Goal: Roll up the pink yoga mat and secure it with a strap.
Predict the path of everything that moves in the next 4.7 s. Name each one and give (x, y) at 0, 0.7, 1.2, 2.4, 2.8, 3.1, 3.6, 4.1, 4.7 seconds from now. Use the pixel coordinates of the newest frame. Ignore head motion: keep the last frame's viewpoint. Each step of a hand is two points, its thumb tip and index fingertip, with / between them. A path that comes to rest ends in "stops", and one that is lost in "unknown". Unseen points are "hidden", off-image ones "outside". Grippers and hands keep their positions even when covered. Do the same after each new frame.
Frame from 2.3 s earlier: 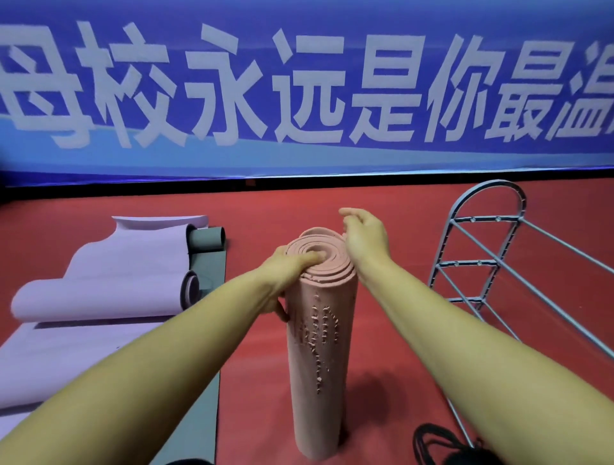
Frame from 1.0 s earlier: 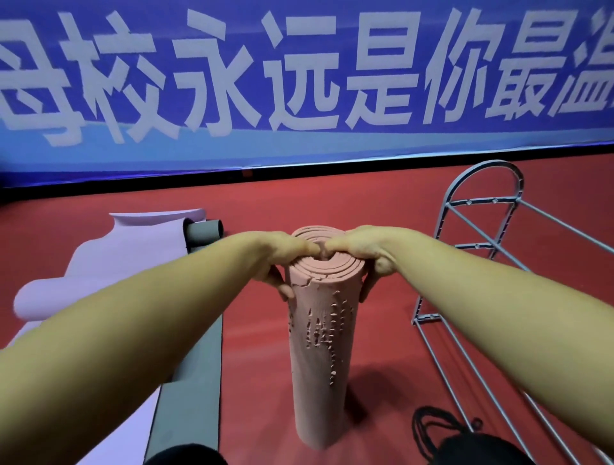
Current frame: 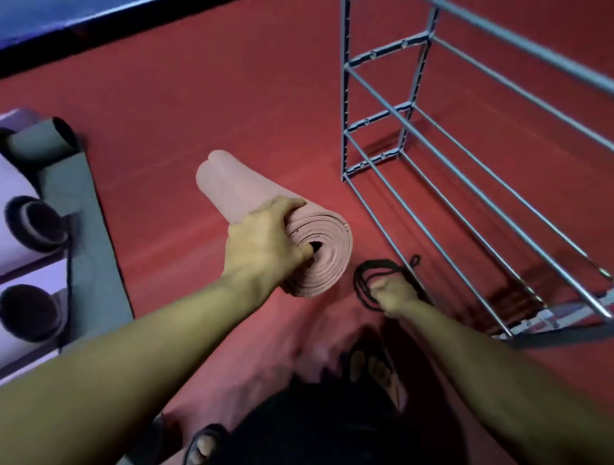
pink yoga mat: (269, 213) (260, 209) (95, 205) (38, 223) (38, 223) (38, 223) (52, 184) hidden hidden
black elastic strap: (374, 278) (375, 284) (268, 114) hidden (54, 239) (169, 274) (163, 291) hidden hidden
left hand: (316, 242)/(303, 199) (298, 237)/(286, 191) outside outside (61, 274)/(65, 245) (123, 304)/(143, 277) (166, 288)/(151, 230) unknown
right hand: (376, 290)/(373, 300) (395, 273)/(395, 273) (311, 98)/(307, 111) outside/(36, 123) (185, 207)/(225, 198) (235, 256)/(252, 249) (205, 284)/(194, 200) unknown

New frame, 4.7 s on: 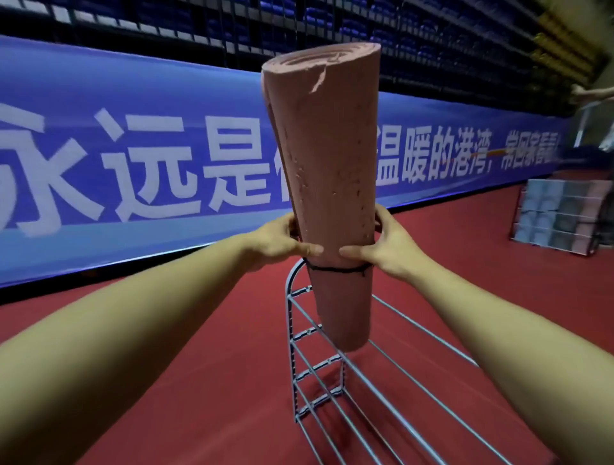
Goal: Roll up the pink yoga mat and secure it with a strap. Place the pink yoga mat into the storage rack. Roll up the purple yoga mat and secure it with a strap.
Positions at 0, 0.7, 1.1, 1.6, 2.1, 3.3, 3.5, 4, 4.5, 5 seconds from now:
pink yoga mat: (331, 197) (328, 332) (334, 323) (334, 336) (331, 326) (319, 347) (305, 343) hidden hidden hidden
black elastic strap: (339, 268) (326, 371) (331, 362) (333, 375) (330, 364) (320, 378) (297, 392) hidden hidden hidden
left hand: (319, 255)/(318, 225) (328, 290)/(324, 283) (333, 271)/(324, 262) (331, 283)/(320, 277) (319, 278)/(313, 273) (284, 336)/(277, 313) (211, 387)/(211, 358) outside outside unknown
right hand: (339, 255)/(355, 209) (329, 324)/(350, 300) (337, 303)/(352, 284) (338, 319)/(351, 299) (336, 301)/(351, 280) (325, 318)/(340, 317) (235, 363)/(244, 348) outside outside outside

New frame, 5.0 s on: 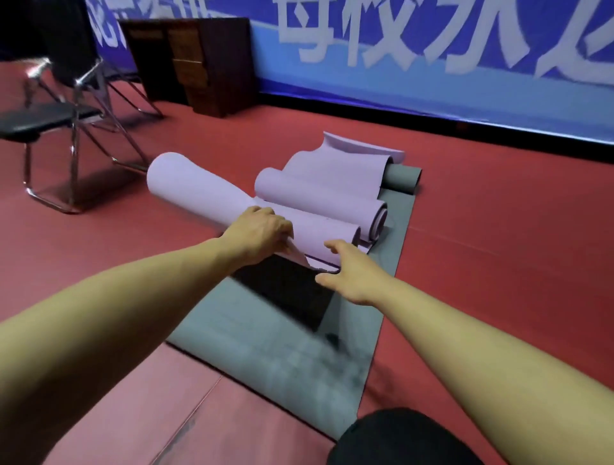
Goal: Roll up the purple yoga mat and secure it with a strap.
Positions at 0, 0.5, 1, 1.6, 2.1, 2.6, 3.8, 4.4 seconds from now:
purple yoga mat: (319, 213) (319, 213) (308, 229) (388, 267) (381, 262) (543, 118) outside (605, 176)
purple yoga mat: (235, 209) (262, 263) stops
left hand: (289, 243)/(287, 235) (313, 271)/(323, 262) (303, 273)/(316, 264) (393, 316)/(389, 260) (410, 287)/(419, 268) outside/(362, 20) outside (496, 223)/(497, 227)
right hand: (318, 277)/(326, 241) (347, 308)/(356, 280) (323, 263)/(340, 268) (476, 323)/(468, 311) (473, 250)/(462, 259) outside outside outside

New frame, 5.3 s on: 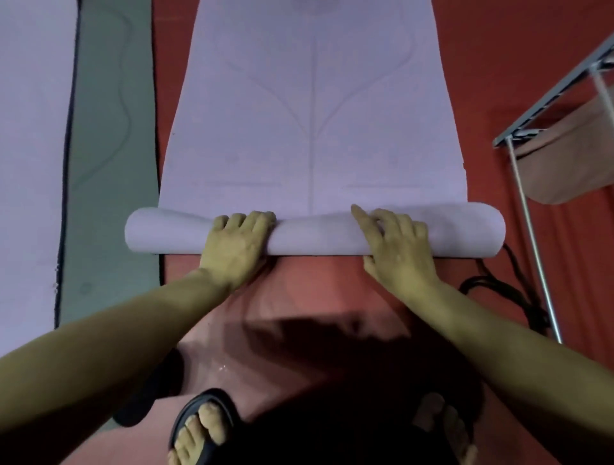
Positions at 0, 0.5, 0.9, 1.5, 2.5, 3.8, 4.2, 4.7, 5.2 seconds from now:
purple yoga mat: (312, 144) (314, 174) (320, 186) (323, 199) (323, 203) (325, 198) (326, 196) (326, 193) (324, 205)
left hand: (269, 254)/(264, 222) (299, 290)/(297, 261) (310, 283)/(306, 257) (319, 316)/(310, 299) (318, 304)/(311, 299) (288, 298)/(290, 283) (281, 298)/(288, 274) (278, 288)/(258, 270) (248, 291)/(260, 262)
right hand: (378, 252)/(360, 211) (340, 284)/(332, 260) (343, 284)/(341, 258) (333, 315)/(336, 303) (336, 300)/(337, 300) (347, 299)/(343, 266) (357, 297)/(351, 267) (376, 290)/(370, 267) (383, 286)/(373, 260)

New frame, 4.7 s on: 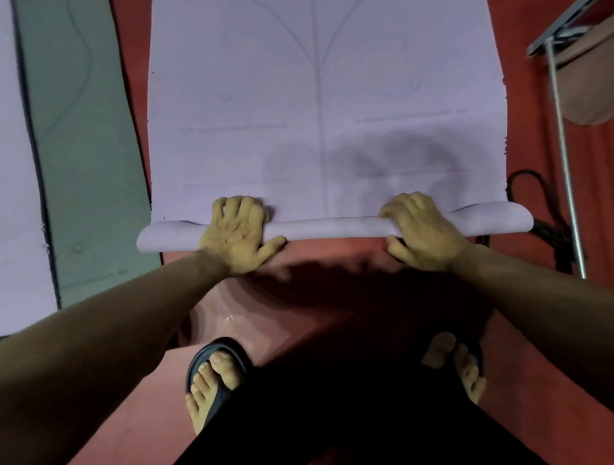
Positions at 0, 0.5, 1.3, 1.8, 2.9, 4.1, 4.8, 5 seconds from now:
purple yoga mat: (326, 125) (325, 140) (324, 146) (322, 121) (319, 94) (321, 94) (324, 120) (326, 129)
left hand: (279, 237)/(256, 219) (248, 241)/(258, 210) (246, 241)/(229, 215) (237, 199)/(217, 192) (258, 177)/(240, 147) (255, 156)/(265, 139) (296, 229)/(286, 194) (297, 233)/(285, 202)
right hand: (386, 233)/(379, 209) (393, 228)/(382, 200) (393, 232)/(393, 202) (397, 194)/(398, 181) (380, 165)/(397, 135) (355, 186)/(369, 132) (364, 216)/(368, 187) (365, 221)/(370, 197)

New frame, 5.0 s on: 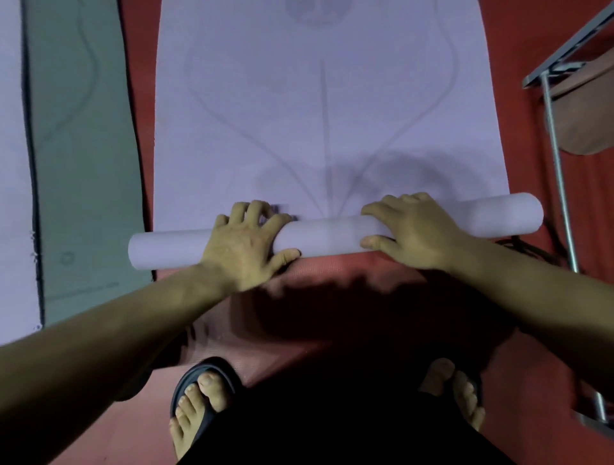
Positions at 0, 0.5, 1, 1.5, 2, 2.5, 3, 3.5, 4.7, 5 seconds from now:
purple yoga mat: (328, 149) (326, 125) (321, 100) (324, 136) (323, 111) (325, 128) (325, 130) (325, 107) (322, 97) (317, 130)
left hand: (295, 251)/(285, 219) (294, 193)/(280, 183) (301, 201)/(291, 161) (295, 226)/(294, 196) (303, 193)/(287, 161) (296, 233)/(296, 173) (294, 225)/(293, 180) (298, 206)/(288, 144) (299, 176)/(282, 143) (298, 221)/(273, 163)
right hand: (364, 241)/(370, 217) (364, 243)/(368, 191) (344, 198)/(349, 152) (344, 234)/(346, 190) (355, 222)/(365, 155) (363, 219)/(354, 172) (374, 259)/(374, 193) (359, 190)/(356, 138) (353, 181)/(352, 118) (347, 210)/(341, 163)

